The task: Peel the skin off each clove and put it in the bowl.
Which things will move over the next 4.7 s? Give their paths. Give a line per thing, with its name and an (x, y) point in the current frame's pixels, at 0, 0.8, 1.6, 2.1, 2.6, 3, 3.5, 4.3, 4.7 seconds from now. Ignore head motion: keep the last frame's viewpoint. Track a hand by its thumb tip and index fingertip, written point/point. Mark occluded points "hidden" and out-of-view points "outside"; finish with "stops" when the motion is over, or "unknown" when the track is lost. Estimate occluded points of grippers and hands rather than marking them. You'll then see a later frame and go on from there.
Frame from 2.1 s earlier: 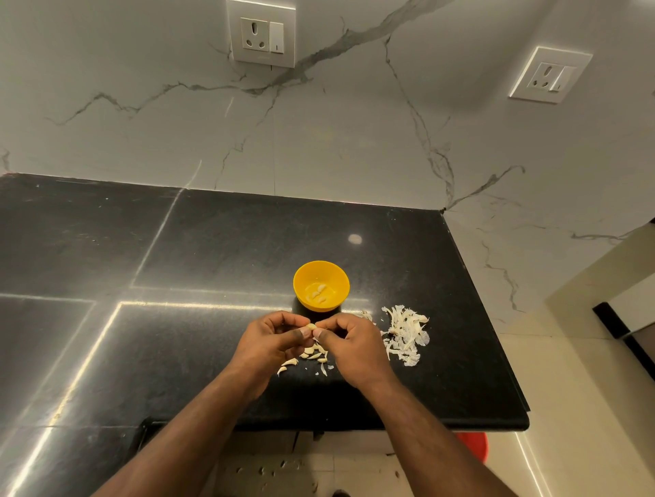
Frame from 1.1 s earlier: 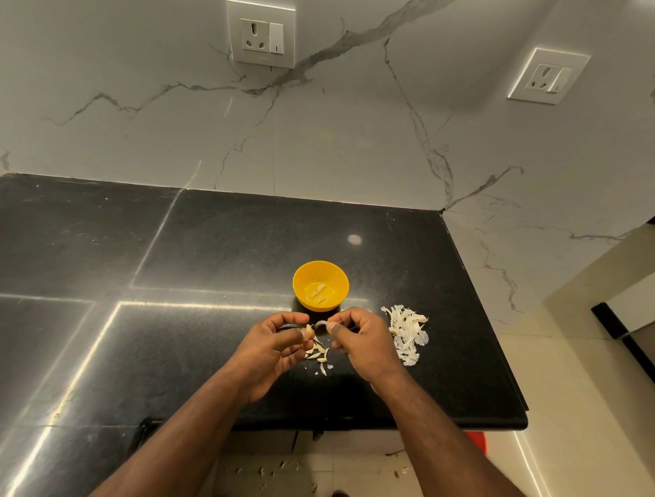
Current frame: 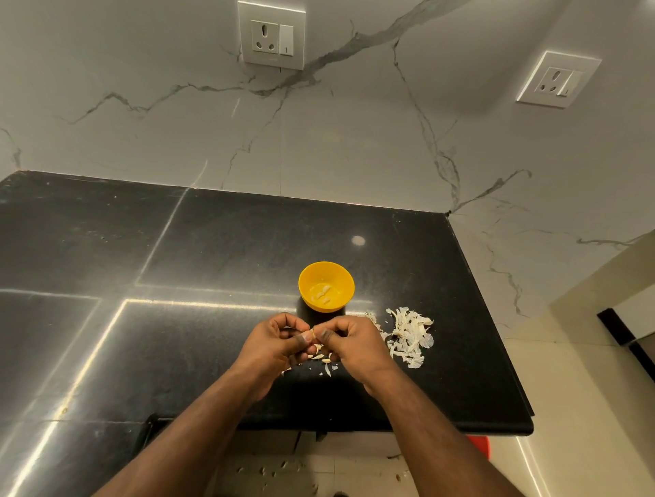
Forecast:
small garlic clove: (312, 333) (331, 298) hidden hidden hidden hidden hidden hidden hidden
left hand: (310, 335)/(309, 334) (281, 337)/(284, 334) (287, 343)/(290, 340) (282, 347)/(286, 341) (282, 344)/(287, 341) (298, 339)/(304, 338) (305, 336)/(315, 334) (309, 333)/(318, 335) (309, 335)/(311, 330)
right hand: (318, 329)/(312, 332) (331, 298)/(332, 297) (318, 360)/(316, 354) (292, 363)/(291, 355) (300, 351)/(301, 348) (308, 339)/(305, 341) (319, 344)/(314, 345) (316, 336)/(319, 343) (317, 338)/(316, 330)

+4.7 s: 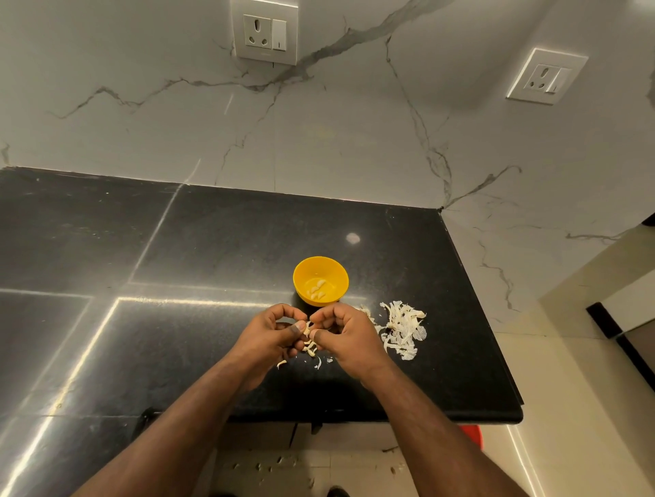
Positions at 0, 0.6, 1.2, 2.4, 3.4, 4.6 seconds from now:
right hand: (312, 331)/(311, 323) (323, 327)/(324, 320) (315, 329)/(315, 320) (320, 331)/(317, 331) (320, 319)/(318, 306) (360, 317)/(360, 311)

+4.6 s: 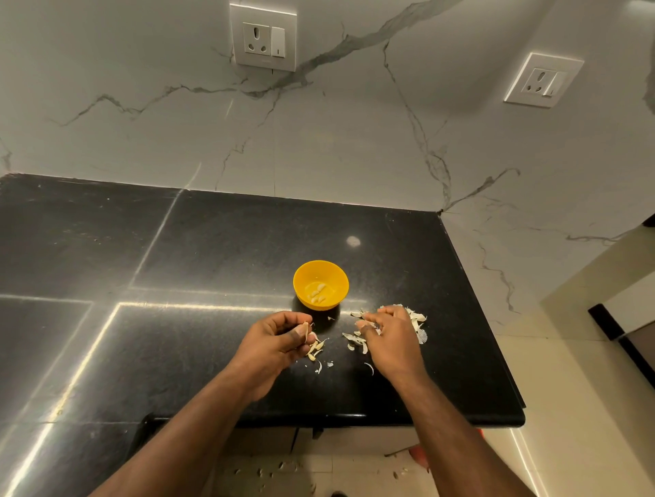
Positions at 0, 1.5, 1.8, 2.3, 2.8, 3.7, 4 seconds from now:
left hand: (303, 330)/(309, 323) (307, 333)/(314, 336) (311, 328)/(312, 327) stops
right hand: (361, 321)/(360, 315) (312, 332)/(311, 324) (321, 321)/(319, 314) (319, 330)/(320, 317) stops

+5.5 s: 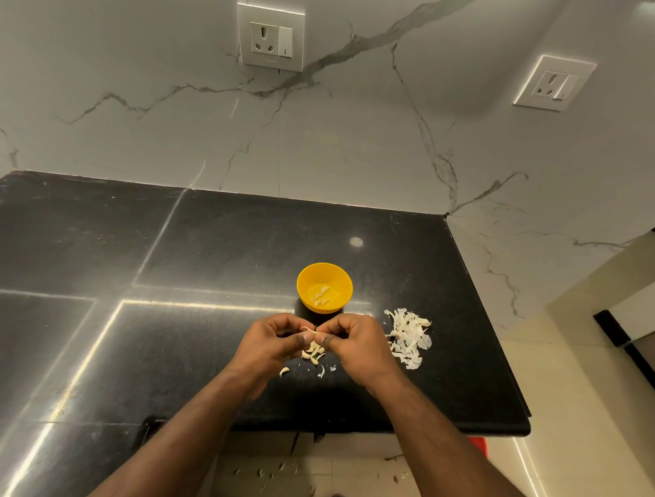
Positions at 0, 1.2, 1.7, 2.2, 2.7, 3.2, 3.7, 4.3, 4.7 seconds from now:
right hand: (313, 337)/(317, 337) (321, 330)/(318, 335) (360, 329)/(356, 324) (316, 340)/(315, 328) (319, 340)/(317, 330) (333, 335)/(323, 325) (324, 337)/(322, 342) (339, 340)/(327, 323) (317, 351)/(309, 338)

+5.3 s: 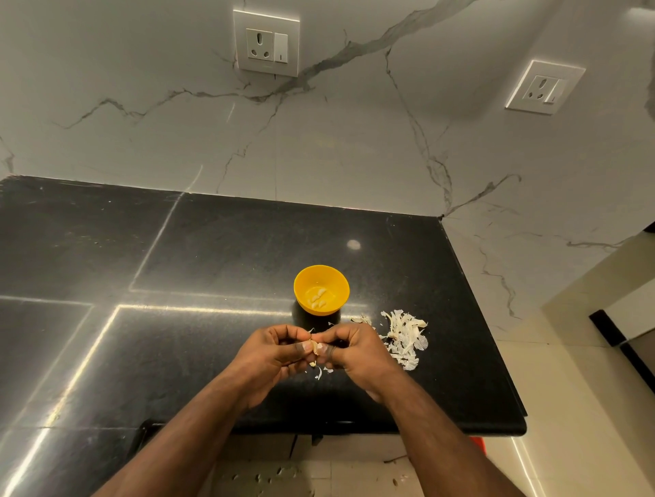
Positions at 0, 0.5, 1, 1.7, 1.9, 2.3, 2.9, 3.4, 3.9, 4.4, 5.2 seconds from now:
small garlic clove: (315, 346) (312, 341) (317, 341) (313, 343) (313, 342) (318, 344) (315, 344) (314, 341) (338, 319) (323, 291) hidden
left hand: (311, 348)/(312, 342) (311, 348)/(312, 341) (311, 344)/(313, 339) (312, 343)/(311, 335) (311, 346)/(312, 335) (316, 352)/(313, 337) (309, 349)/(307, 332) (315, 344)/(310, 333) (284, 333)/(293, 315) (280, 338)/(283, 328) (282, 338)/(283, 330)
right hand: (318, 348)/(310, 339) (314, 348)/(312, 339) (321, 336)/(313, 337) (326, 338)/(321, 331) (354, 336)/(344, 327) (320, 343)/(318, 335) (320, 343)/(321, 334) (314, 341)/(311, 331) (338, 315)/(332, 318) (327, 290)/(327, 285) (335, 337)/(331, 327)

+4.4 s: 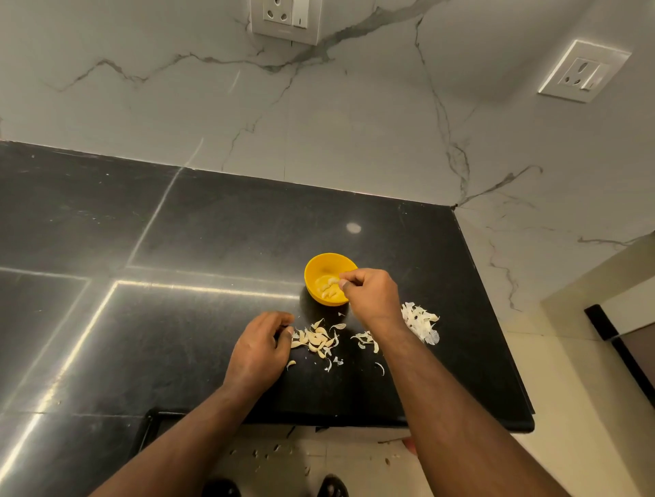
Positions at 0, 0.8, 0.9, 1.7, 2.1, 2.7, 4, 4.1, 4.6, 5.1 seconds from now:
small garlic clove: hidden hidden hidden hidden hidden hidden (316, 331) (319, 330) (330, 324) (339, 324)
left hand: (290, 328)/(293, 318) (291, 329)/(292, 320) (291, 329)/(292, 320) (291, 329)/(292, 319) (276, 327)/(286, 319) (272, 328)/(284, 321) (314, 332)/(318, 320) (319, 330)/(322, 322) (328, 326)/(334, 333) (336, 326)/(340, 325)
right hand: (341, 281)/(340, 276) (346, 329)/(342, 318) (350, 329)/(345, 319) (373, 330)/(363, 322) (350, 336)/(343, 327) (321, 332)/(315, 325) (321, 329)/(317, 329) (325, 327)/(321, 327) (338, 323)/(333, 324) (341, 325)/(337, 330)

